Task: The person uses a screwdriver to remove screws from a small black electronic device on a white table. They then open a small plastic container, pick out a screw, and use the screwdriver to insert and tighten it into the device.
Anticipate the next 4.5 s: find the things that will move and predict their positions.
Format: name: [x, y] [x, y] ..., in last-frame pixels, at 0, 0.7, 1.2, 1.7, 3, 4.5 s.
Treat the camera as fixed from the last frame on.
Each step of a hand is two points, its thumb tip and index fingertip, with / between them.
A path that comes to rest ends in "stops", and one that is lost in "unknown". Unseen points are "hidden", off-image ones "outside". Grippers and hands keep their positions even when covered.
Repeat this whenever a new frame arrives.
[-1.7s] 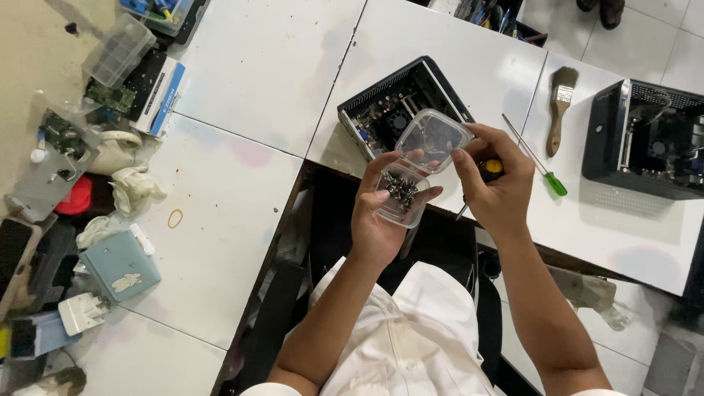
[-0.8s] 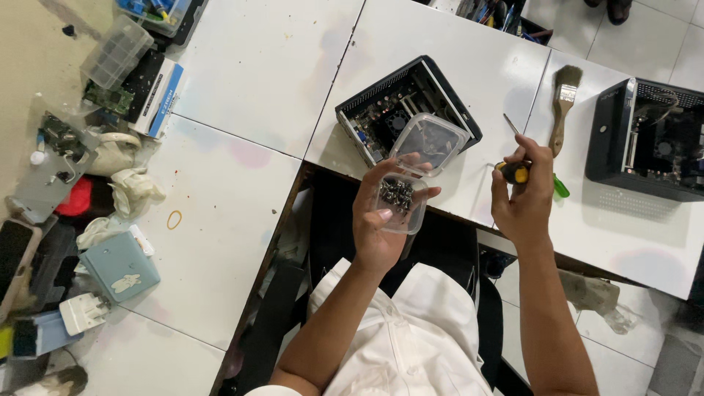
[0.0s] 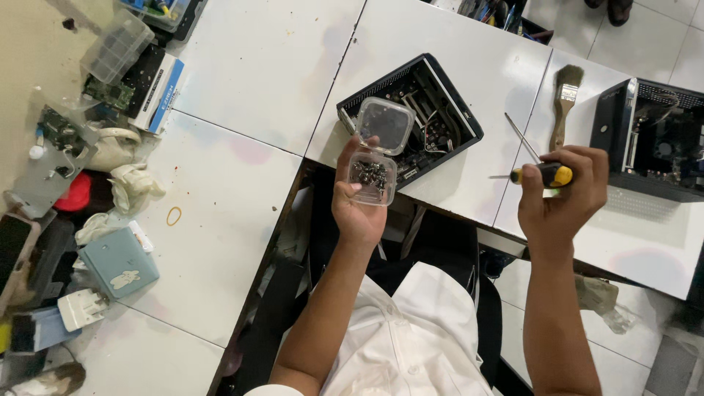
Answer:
small clear plastic screw container with hinged lid: [375, 161] [383, 169] [381, 171] [381, 168] [378, 164] [310, 105]
yellow and black screwdriver: [537, 175] [466, 205] [489, 208] [485, 247] [507, 200] [527, 109]
left hand: [360, 187]/[356, 139] [375, 210]/[370, 152] [374, 212]/[370, 154] [375, 204]/[361, 145] [374, 195]/[360, 138] [416, 111]/[406, 83]
right hand: [531, 161]/[549, 159] [492, 228]/[507, 195] [524, 233]/[535, 196] [518, 294]/[532, 243] [562, 230]/[568, 189] [581, 102]/[574, 97]

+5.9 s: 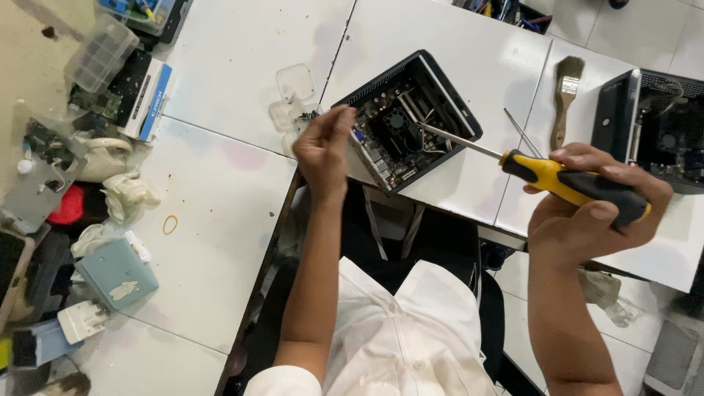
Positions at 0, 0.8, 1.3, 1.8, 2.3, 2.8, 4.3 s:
small clear plastic screw container with hinged lid: [301, 108] [305, 111] [325, 134] [369, 177] [382, 189] [390, 193] [397, 198]
yellow and black screwdriver: [546, 175] [509, 169] [526, 190] [569, 245] [574, 260] [584, 269] [566, 276]
left hand: [349, 115]/[346, 109] [328, 129]/[306, 106] [350, 167]/[324, 129] [400, 218]/[372, 181] [407, 232]/[383, 200] [413, 234]/[388, 207] [416, 230]/[402, 215]
right hand: [602, 212]/[612, 177] [554, 187]/[566, 166] [583, 218]/[588, 184] [669, 304]/[645, 239] [687, 312]/[653, 256] [688, 326]/[625, 262] [665, 364]/[646, 288]

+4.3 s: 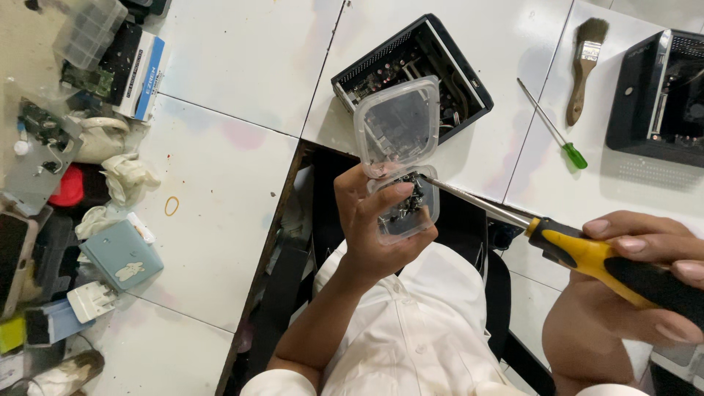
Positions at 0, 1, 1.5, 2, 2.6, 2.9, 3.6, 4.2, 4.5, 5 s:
small clear plastic screw container with hinged lid: [401, 171] [379, 146] [316, 91] [310, 93] stops
yellow and black screwdriver: [583, 253] [610, 191] [606, 129] [531, 125] [553, 108] [540, 100] [554, 112] [495, 141] [506, 134] [512, 152]
small black computer case: [415, 84] [415, 84] [415, 84] [415, 84] [415, 74] [426, 85] [430, 87] [431, 112] [437, 112] [442, 116]
left hand: [422, 206]/[407, 188] [413, 190]/[381, 154] [343, 115]/[320, 108] [332, 113]/[307, 94] [417, 146]/[420, 148] [446, 163]/[449, 161] [426, 156]/[427, 160] [463, 179]/[461, 178] stops
right hand: [689, 345]/[672, 265] outside/[680, 190] outside/[683, 126] [568, 115]/[576, 111] [585, 97]/[600, 95] [548, 98]/[575, 84] [565, 119]/[593, 101] [476, 155]/[498, 141] [490, 141]/[512, 133] [495, 161]/[518, 152]

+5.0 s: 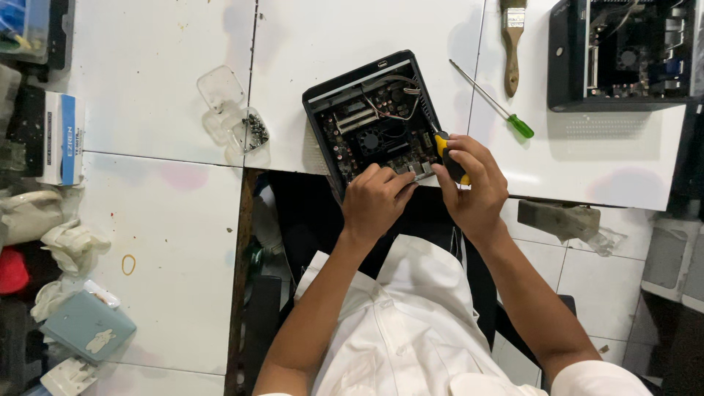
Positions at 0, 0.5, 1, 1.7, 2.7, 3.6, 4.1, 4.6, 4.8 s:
yellow and black screwdriver: [447, 152] [443, 150] [444, 151] [448, 155] [443, 148] [444, 148] [447, 152] [505, 122] [516, 123]
small black computer case: [372, 128] [372, 128] [372, 128] [372, 127] [371, 127] [371, 125] [371, 125] [341, 77] [337, 74]
left hand: [414, 181]/[413, 177] [413, 181]/[413, 177] [414, 180]/[413, 175] [414, 181]/[415, 178] [413, 182]/[415, 179] [422, 169]/[402, 144] [411, 180]/[415, 177] [361, 135]/[367, 112] [359, 138]/[366, 122]
right hand: [433, 163]/[452, 152] [427, 158]/[444, 148] [431, 161]/[448, 149] [434, 167]/[453, 156] [431, 159]/[447, 149] [431, 160]/[448, 148] [435, 164]/[455, 154] [526, 147]/[546, 135] [540, 146]/[557, 134]

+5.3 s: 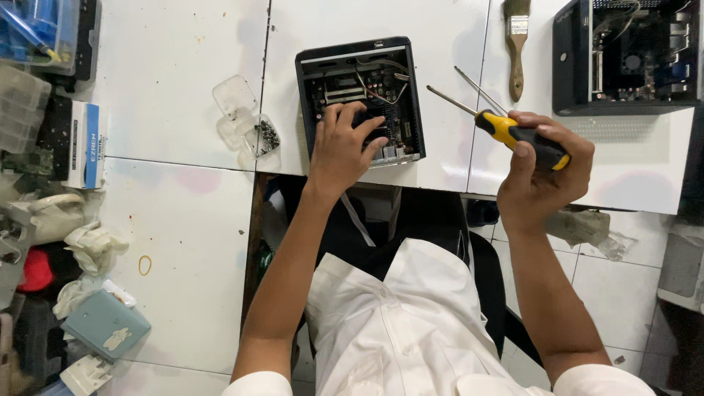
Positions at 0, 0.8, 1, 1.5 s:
yellow and black screwdriver: [506, 130] [558, 133] [559, 135] [550, 137]
small black computer case: [361, 102] [385, 82] [383, 89] [369, 116]
left hand: [383, 140]/[381, 119] [356, 90]/[352, 91] [326, 87]/[334, 92] [299, 118]/[331, 106]
right hand: [528, 141]/[543, 135] [604, 142]/[609, 136] [604, 144]/[612, 139] [595, 141]/[602, 138]

